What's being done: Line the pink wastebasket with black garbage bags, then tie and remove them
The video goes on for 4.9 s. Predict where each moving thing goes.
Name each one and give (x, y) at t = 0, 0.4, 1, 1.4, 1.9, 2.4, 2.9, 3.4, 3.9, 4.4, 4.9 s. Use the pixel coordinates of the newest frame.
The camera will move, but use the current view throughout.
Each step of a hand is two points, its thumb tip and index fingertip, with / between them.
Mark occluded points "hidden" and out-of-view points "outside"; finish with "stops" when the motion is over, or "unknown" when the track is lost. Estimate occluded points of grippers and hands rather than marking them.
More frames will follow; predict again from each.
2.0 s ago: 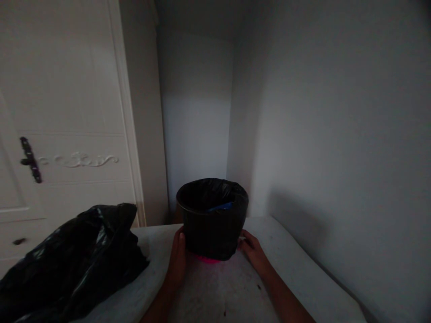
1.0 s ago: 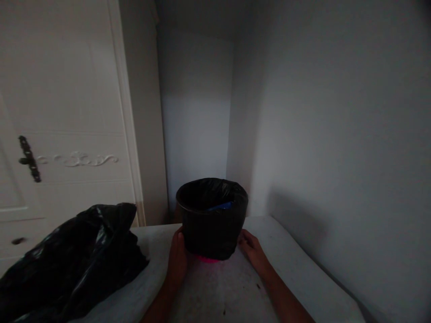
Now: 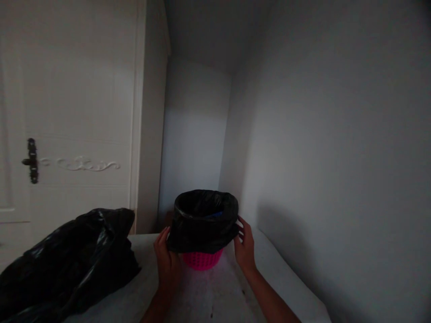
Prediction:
pink perforated wastebasket: (203, 249) (203, 249) (203, 246) (200, 245) (196, 249) (193, 248) (199, 256) (201, 257) (203, 253) stops
filled black garbage bag: (205, 221) (207, 214) (205, 212) (203, 211) (204, 212) (200, 211) (207, 216) (208, 208) (208, 202) (204, 206) (206, 208)
left hand: (170, 244)/(169, 229) (189, 231)/(179, 212) (181, 216)/(182, 215) (183, 202)/(183, 198) (199, 216)/(197, 222) (193, 213)/(193, 224) (198, 216)/(189, 231) (207, 220)/(203, 232) (165, 207)/(161, 202) (168, 191)/(168, 187) (169, 171)/(170, 176)
right hand: (235, 230)/(239, 217) (238, 214)/(238, 203) (232, 205)/(228, 201) (228, 211)/(227, 207) (232, 205)/(234, 205) (220, 221)/(222, 225) (238, 193)/(235, 188) (206, 173)/(197, 165) (228, 147)/(219, 142) (222, 163)/(221, 162) (188, 219)/(190, 175)

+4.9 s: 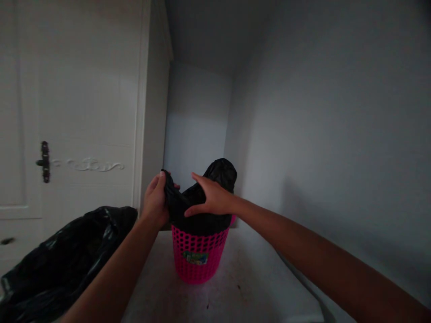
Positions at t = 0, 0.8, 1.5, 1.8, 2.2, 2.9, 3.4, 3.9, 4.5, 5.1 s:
left hand: (167, 171)/(169, 176) (184, 197)/(186, 192) (198, 199)/(196, 196) (206, 203)/(203, 191) (198, 194)/(195, 192) (186, 180)/(189, 183) (201, 188)/(195, 194) (193, 188)/(190, 183) (194, 200)/(193, 190) (195, 194)/(191, 190)
right hand: (185, 216)/(188, 175) (212, 174)/(218, 169) (209, 168)/(220, 157) unknown

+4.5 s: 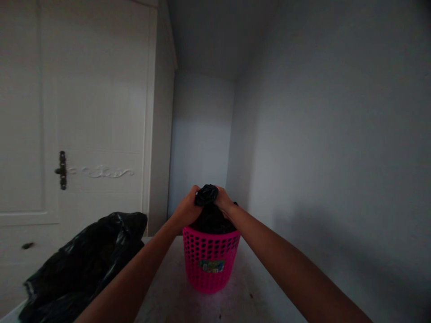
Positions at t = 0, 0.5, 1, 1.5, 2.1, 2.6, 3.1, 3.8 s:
pink perforated wastebasket: (211, 253) (211, 253) (211, 253) (211, 253) (211, 253) (210, 251) (209, 245) (209, 243)
filled black garbage bag: (210, 215) (209, 216) (209, 217) (209, 214) (206, 218) (217, 201) (263, 165) (276, 234)
left hand: (204, 205)/(202, 195) (204, 199)/(200, 195) (204, 193)/(200, 194) (190, 192)/(187, 195) (182, 198)/(177, 197) (200, 268)/(183, 241) (202, 267)/(184, 241) (203, 267)/(184, 240)
right hand: (203, 193)/(207, 195) (206, 207)/(202, 204) (201, 207)/(200, 196) (215, 198)/(216, 202) (210, 227)/(206, 200) (229, 160)/(224, 162) (287, 127)/(278, 127) (294, 207)/(292, 206)

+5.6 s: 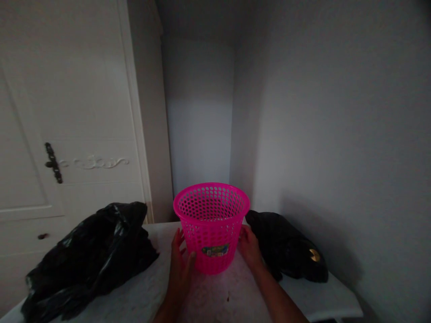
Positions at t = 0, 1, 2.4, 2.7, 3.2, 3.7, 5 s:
pink perforated wastebasket: (211, 229) (212, 228) (211, 228) (211, 227) (209, 242) stops
empty black garbage bag: (94, 256) (94, 256) (94, 256) (94, 256) (94, 256) (94, 256) (150, 151)
right hand: (237, 228)/(232, 226) (233, 236)/(228, 229) (232, 237)/(227, 231) (232, 237)/(227, 231) (233, 236)/(229, 230) (236, 234)/(233, 230) (193, 157)/(190, 138)

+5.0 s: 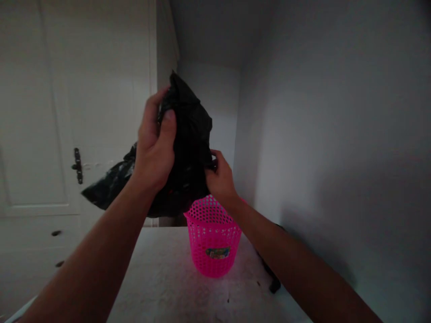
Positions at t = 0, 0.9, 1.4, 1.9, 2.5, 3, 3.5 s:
empty black garbage bag: (174, 161) (221, 198) (227, 208) (226, 213) (227, 212) (226, 208) (219, 219)
left hand: (181, 113)/(184, 99) (233, 192)/(236, 193) (231, 232)/(239, 221) (209, 226)/(215, 215) (200, 203)/(201, 202) (211, 212)/(221, 213) (190, 246)/(195, 222)
right hand: (206, 168)/(205, 153) (244, 185)/(237, 192) unknown

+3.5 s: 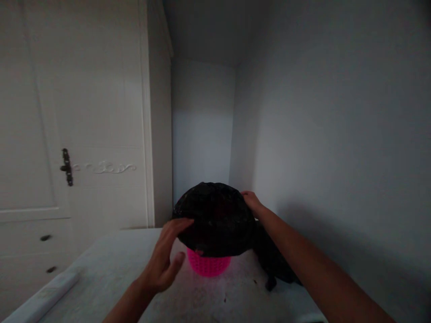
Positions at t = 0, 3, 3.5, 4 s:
pink perforated wastebasket: (209, 251) (208, 250) (209, 238) (208, 239)
empty black garbage bag: (214, 219) (209, 239) (209, 230) (208, 230)
left hand: (183, 248)/(189, 223) (178, 232)/(182, 233) unknown

